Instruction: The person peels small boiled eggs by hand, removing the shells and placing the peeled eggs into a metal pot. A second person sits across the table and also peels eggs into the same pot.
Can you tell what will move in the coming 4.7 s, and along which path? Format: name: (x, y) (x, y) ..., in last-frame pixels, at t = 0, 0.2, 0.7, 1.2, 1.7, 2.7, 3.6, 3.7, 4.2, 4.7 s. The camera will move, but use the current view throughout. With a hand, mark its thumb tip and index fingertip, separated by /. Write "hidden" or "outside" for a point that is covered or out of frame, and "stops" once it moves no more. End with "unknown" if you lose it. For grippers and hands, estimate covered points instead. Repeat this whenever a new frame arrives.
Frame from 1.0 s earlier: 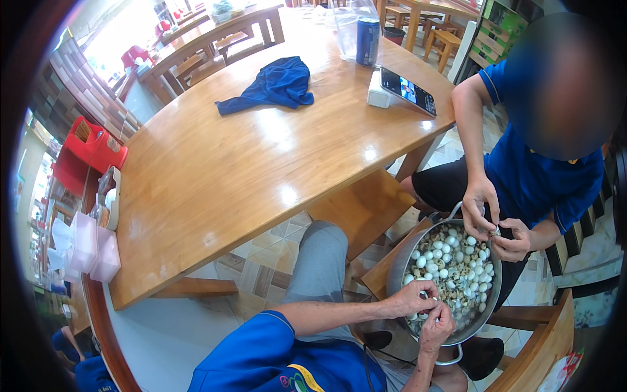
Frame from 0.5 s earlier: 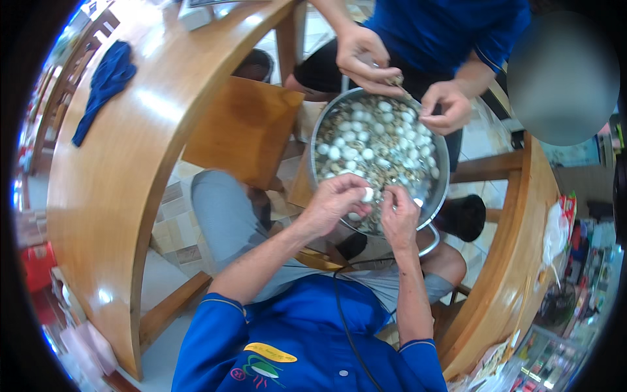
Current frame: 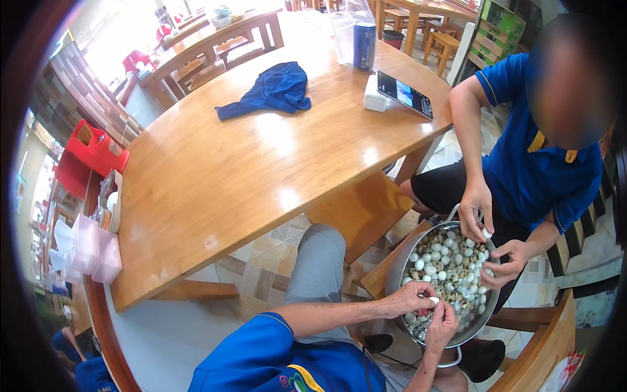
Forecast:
right hand: (440, 304)/(437, 301) (440, 306)/(436, 305) (441, 308)/(438, 311) (443, 308)/(444, 305) (439, 307)/(436, 307) (431, 314)/(439, 307) (433, 309)/(434, 305) (433, 310)/(434, 306) (439, 310)/(438, 309) (439, 315)/(441, 313)

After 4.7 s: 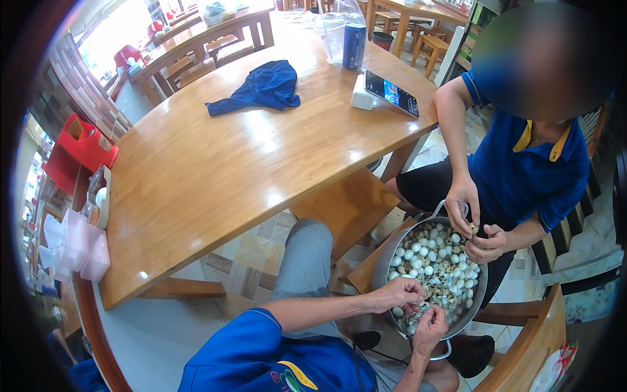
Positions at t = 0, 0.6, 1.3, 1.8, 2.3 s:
small boiled quail egg: (421, 303) (418, 304) (419, 286) hidden hidden
left hand: (421, 298)/(422, 300) (421, 299)/(420, 301) (421, 296)/(423, 283) (413, 282)/(416, 272) (390, 240)/(404, 212)

